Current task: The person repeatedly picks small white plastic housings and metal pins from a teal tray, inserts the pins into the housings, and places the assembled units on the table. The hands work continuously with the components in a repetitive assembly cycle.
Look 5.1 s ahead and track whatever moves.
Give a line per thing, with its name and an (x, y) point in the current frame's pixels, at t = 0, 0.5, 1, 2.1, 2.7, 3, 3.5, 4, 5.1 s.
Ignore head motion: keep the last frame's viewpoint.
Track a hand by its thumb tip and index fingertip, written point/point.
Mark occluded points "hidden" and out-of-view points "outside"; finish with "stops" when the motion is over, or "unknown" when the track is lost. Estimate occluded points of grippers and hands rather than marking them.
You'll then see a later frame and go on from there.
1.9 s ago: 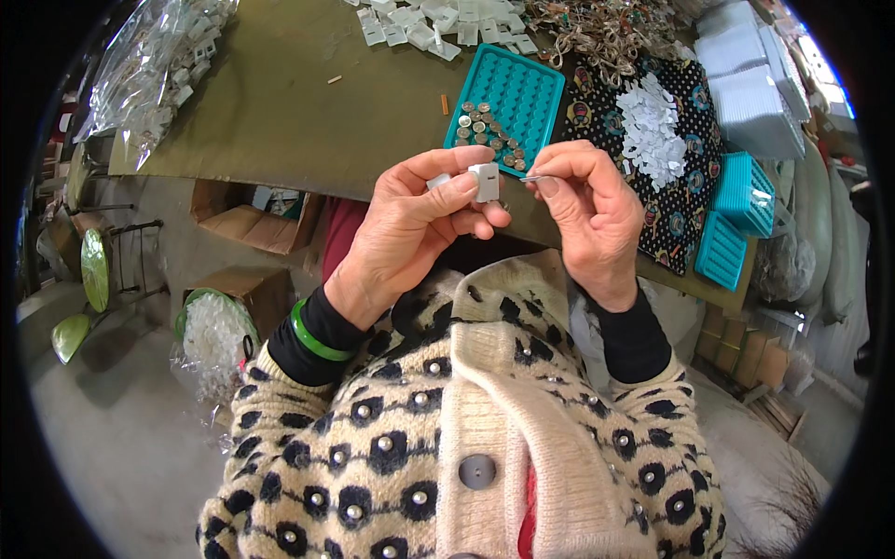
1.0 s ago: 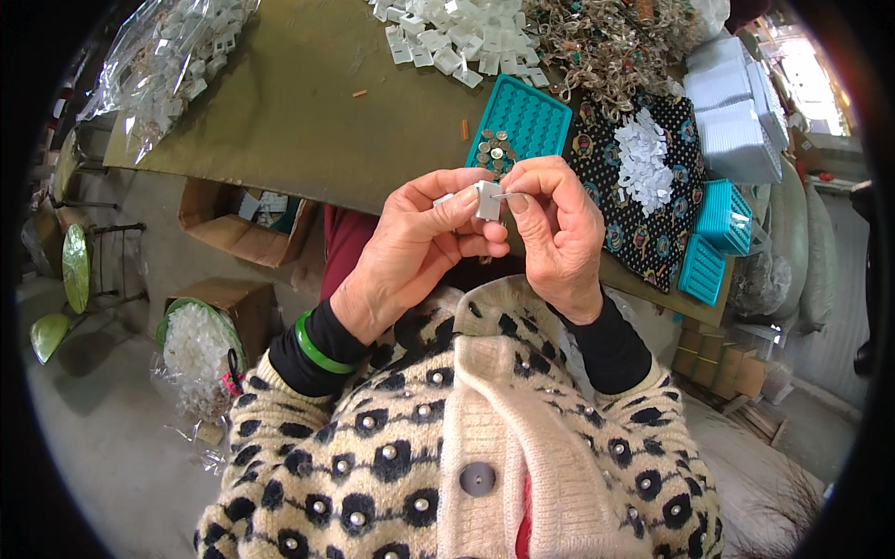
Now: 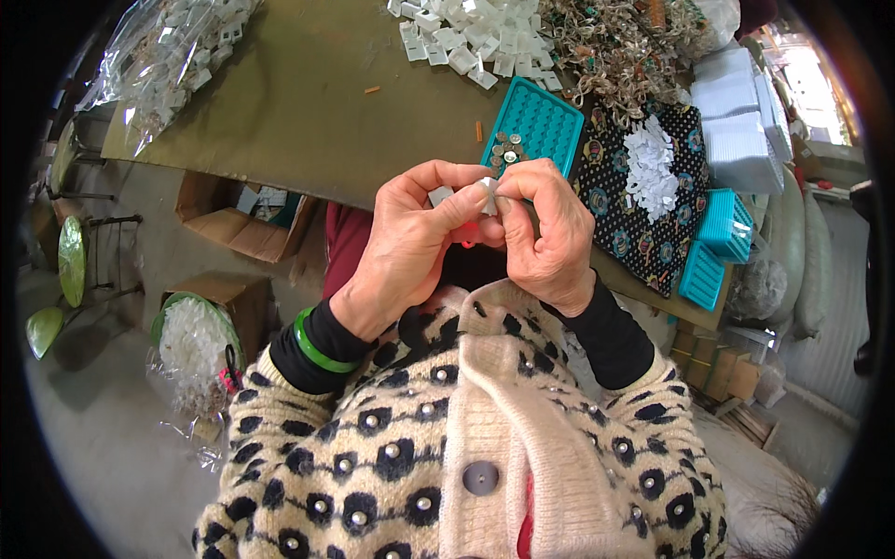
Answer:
white plastic housing: (488, 197) (497, 201) (504, 208) (464, 201) (468, 167) (490, 174) (492, 205) (487, 252) (400, 95)
small circuit board with coiled wire: hidden hidden hidden (599, 64) (549, 93) (536, 140) (538, 171) (537, 217) (500, 194)
left hand: (476, 186)/(485, 177) (480, 186)/(492, 181) (493, 194)/(500, 187) (482, 181)/(481, 175) (492, 115)/(501, 132) (520, 124)/(520, 136) (516, 151)/(520, 162) (523, 199)/(524, 214) (399, 81)/(400, 79)
right hand: (507, 194)/(508, 190) (514, 195)/(517, 190) (523, 201)/(523, 199) (615, 50)/(616, 56) (561, 111)/(563, 102) (549, 157)/(554, 141) (552, 180)/(559, 175) (549, 220)/(554, 219) (512, 194)/(506, 190)

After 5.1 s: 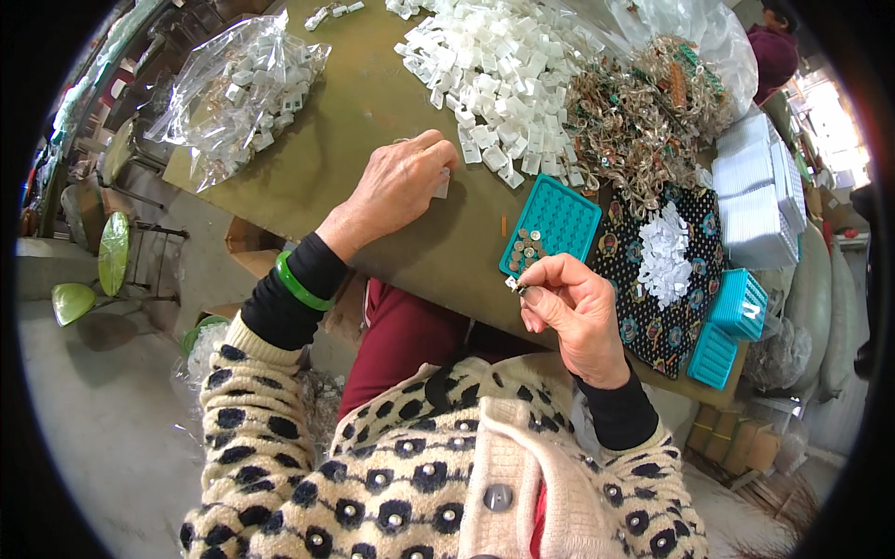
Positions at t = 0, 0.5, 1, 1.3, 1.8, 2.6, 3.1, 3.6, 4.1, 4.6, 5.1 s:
white plastic housing: (441, 184) (440, 188) (451, 214) (459, 234) (475, 274) (454, 277) (460, 274) (474, 302) (466, 320) (446, 320) (449, 302)
white plastic housing: hidden hidden (528, 251) (522, 261) (507, 257) (498, 253) (497, 252) (500, 254) (484, 272) (478, 277) (473, 279)
small circuit board with coiled wire: (516, 286) (517, 294) (528, 282) (529, 269) (525, 266) (513, 260) (506, 268) (509, 266) (489, 287) (476, 289) (469, 285)
left hand: (440, 172)/(441, 169) (422, 176)/(431, 168) (523, 263)/(524, 252) (504, 285)/(519, 260) (490, 284)/(502, 250) (498, 280)/(495, 255) (497, 274)/(491, 260) (498, 264)/(501, 264) (483, 290)/(486, 262) (471, 289)/(478, 276) (472, 297)/(469, 278)
right hand: (526, 288)/(521, 283) (525, 297)/(523, 292) (541, 285)/(537, 274) (541, 280)/(539, 268) (536, 281)/(540, 272) (525, 273)/(523, 272) (521, 287)/(519, 273) (525, 273)/(532, 271) (505, 299)/(511, 298) (541, 230)/(546, 229) (545, 233)/(550, 230)

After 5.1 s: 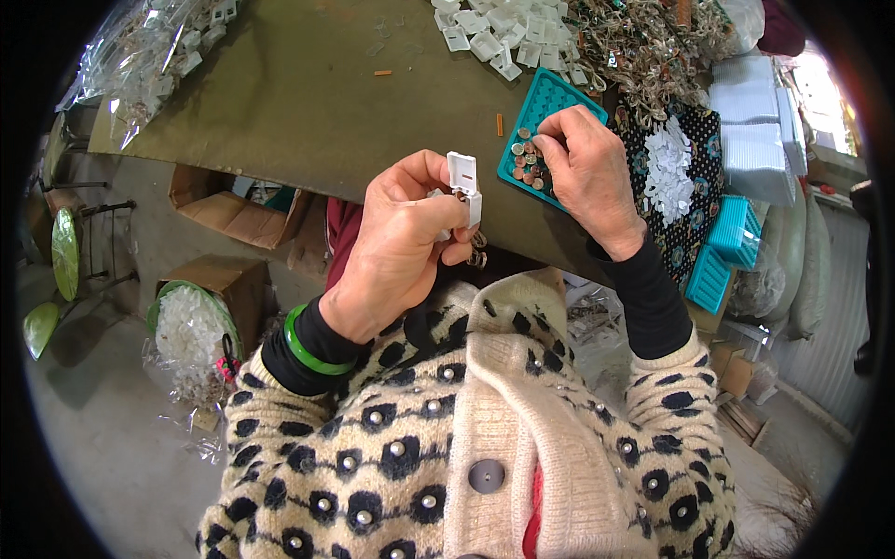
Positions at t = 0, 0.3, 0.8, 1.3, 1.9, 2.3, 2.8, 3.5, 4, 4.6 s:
white plastic housing: (436, 221) (436, 207) (438, 185) (449, 182) (445, 171) (446, 168) (448, 168) (450, 170) (458, 173) (453, 211)
white plastic housing: (466, 189) (471, 176) (489, 158) (501, 156) (495, 143) (497, 141) (500, 141) (502, 144) (518, 147) (494, 164)
small circuit board with coiled wire: (461, 197) (465, 186) (484, 172) (495, 170) (490, 158) (492, 157) (494, 155) (497, 157) (509, 162) hidden
silver button cell: hidden hidden hidden hidden hidden hidden hidden (512, 153) (531, 158) hidden
left hand: (465, 212)/(461, 188) (471, 196)/(468, 178) (484, 184)/(486, 151) (498, 186)/(496, 150) (493, 169)/(488, 141) (496, 170)/(492, 140) (495, 169)/(493, 138) (500, 172)/(498, 141) (512, 182)/(509, 145) (486, 174)/(489, 162)
right hand: (542, 135)/(548, 132) (532, 140)/(529, 124) (529, 151)/(533, 145) (532, 129)/(534, 126) (546, 136)/(552, 133) (536, 145)/(533, 144) (537, 140)/(538, 137) (521, 161)/(526, 148) (538, 168)/(546, 160) (556, 154)/(555, 144)

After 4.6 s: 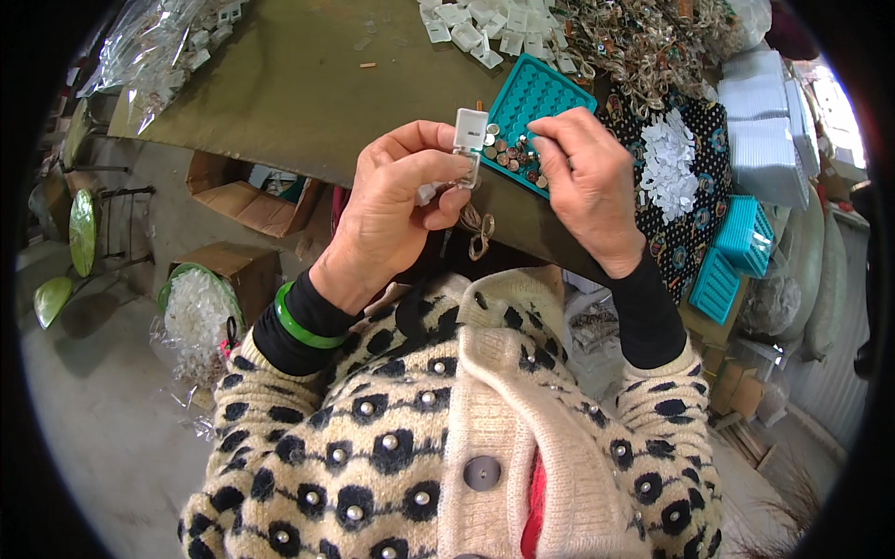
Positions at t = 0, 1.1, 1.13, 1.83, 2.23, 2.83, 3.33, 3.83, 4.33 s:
white plastic housing: (427, 193) (429, 182) (429, 182) (435, 160) (436, 166) (426, 182) hidden hidden hidden
white plastic housing: (468, 147) (477, 118) (476, 117) (487, 125) (492, 139) (483, 158) (488, 162) (488, 168) (463, 206)
small circuit board with coiled wire: hidden (475, 131) (474, 131) (483, 139) (485, 152) (475, 173) (476, 166) hidden hidden
silver button cell: hidden (481, 129) (481, 129) (489, 139) (488, 145) (487, 156) (486, 165) hidden hidden
silver button cell: hidden hidden hidden (506, 133) (492, 162) (488, 170) (484, 177) hidden hidden
left hand: (459, 157)/(464, 145) (453, 132)/(478, 112) (453, 133)/(477, 112) (465, 147)/(484, 127) (472, 155)/(485, 140) (463, 180)/(467, 160) (457, 166)/(470, 151) (460, 151)/(474, 151) (459, 167)/(463, 174)
right hand: (540, 140)/(538, 130) (539, 138)/(538, 122) (539, 138)/(537, 123) (515, 135)/(521, 124) (501, 158)/(508, 146) (485, 163)/(479, 108) (503, 146)/(506, 116) (473, 181)/(481, 137) (475, 213)/(480, 163)

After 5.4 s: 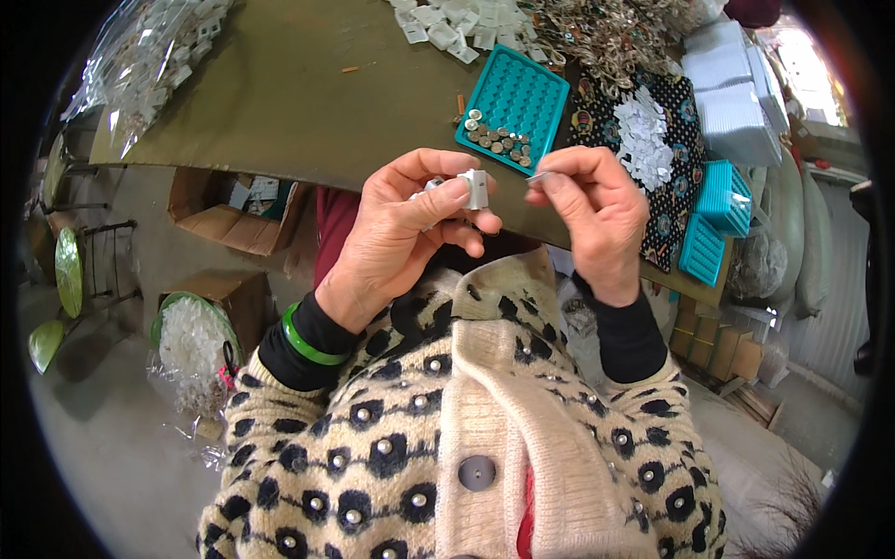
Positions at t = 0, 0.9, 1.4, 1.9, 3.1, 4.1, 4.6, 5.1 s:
white plastic housing: (474, 189) (479, 196) (496, 224) (262, 110) hidden hidden hidden hidden
small circuit board with coiled wire: hidden hidden hidden hidden (551, 16) (524, 64) (513, 115) (493, 144)
thin white plastic tab: (537, 176) (493, 189) hidden hidden hidden hidden hidden hidden
left hand: (455, 176)/(470, 163) (463, 183)/(474, 173) (484, 211)/(486, 206) (323, 80)/(314, 77) (449, 158)/(418, 175) (468, 74)/(491, 74) (497, 115)/(505, 102) (459, 121)/(476, 141)
right hand: (553, 178)/(551, 176) (499, 190)/(506, 186) (516, 225)/(520, 222) (542, 236)/(547, 233) (558, 4)/(557, 10) (601, 38)/(589, 51) (516, 127)/(524, 121) (511, 155)/(518, 145)

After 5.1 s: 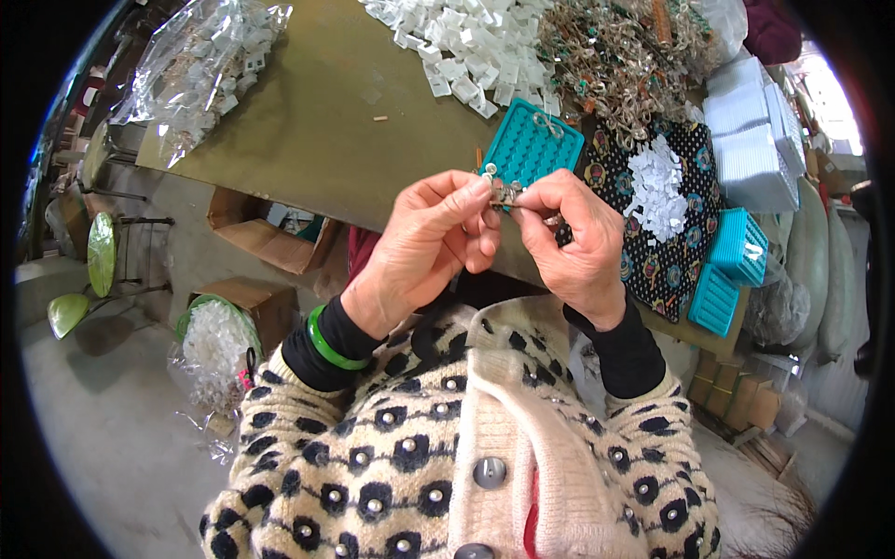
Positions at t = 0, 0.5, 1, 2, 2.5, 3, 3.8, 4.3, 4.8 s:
white plastic housing: hidden hidden hidden (460, 159) (463, 193) (478, 218) (472, 179) (465, 182) (452, 193)
small circuit board with coiled wire: (505, 200) (508, 259) (486, 221) (476, 180) (488, 185) (480, 175) (495, 194) (480, 196) (468, 212)
left hand: (475, 179)/(490, 196) (485, 245)/(482, 256) (460, 175)/(465, 179) (450, 173)/(460, 142) (452, 194)/(453, 173) (454, 204)/(479, 199) (461, 211)/(467, 172) (466, 210)/(459, 184) (457, 207)/(453, 197)
right hand: (522, 209)/(527, 201) (521, 250)/(528, 244) (500, 229)/(501, 217) (485, 192)/(492, 181) (495, 195)/(497, 182) (490, 186)/(494, 181) (508, 204)/(511, 202) (497, 218)/(495, 208) (489, 218)/(491, 217)

